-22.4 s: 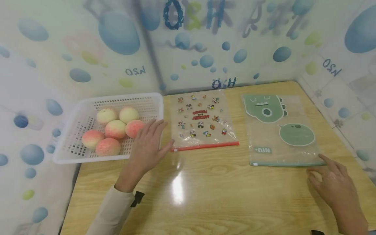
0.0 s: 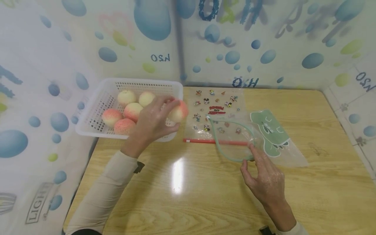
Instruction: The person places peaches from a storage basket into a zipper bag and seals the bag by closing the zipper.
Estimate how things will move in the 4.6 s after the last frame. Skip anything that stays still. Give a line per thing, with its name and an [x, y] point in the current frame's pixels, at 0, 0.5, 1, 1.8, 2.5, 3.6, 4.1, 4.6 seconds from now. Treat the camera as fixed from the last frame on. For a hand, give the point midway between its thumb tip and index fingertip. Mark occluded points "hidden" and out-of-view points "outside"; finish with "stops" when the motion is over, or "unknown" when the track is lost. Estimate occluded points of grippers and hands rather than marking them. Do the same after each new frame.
yellow and pink peach: [177, 111] [181, 116] [187, 120] [197, 128] [210, 137] [223, 144] [224, 147] [224, 152]
left hand: [175, 112] [180, 116] [186, 121] [196, 130] [208, 138] [219, 148] [222, 152] [222, 155]
right hand: [246, 153] [246, 153] [246, 153] [244, 153] [242, 153] [241, 154] [238, 155] [236, 155]

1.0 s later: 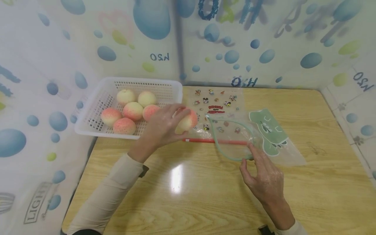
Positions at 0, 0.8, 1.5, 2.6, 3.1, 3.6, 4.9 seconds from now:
yellow and pink peach: [187, 119] [197, 128] [210, 136] [223, 143] [224, 146] [224, 151] [286, 138]
left hand: [186, 121] [195, 129] [208, 138] [219, 147] [221, 151] [221, 154] [216, 162]
right hand: [245, 152] [244, 153] [241, 152] [240, 153] [237, 154] [235, 155] [246, 150]

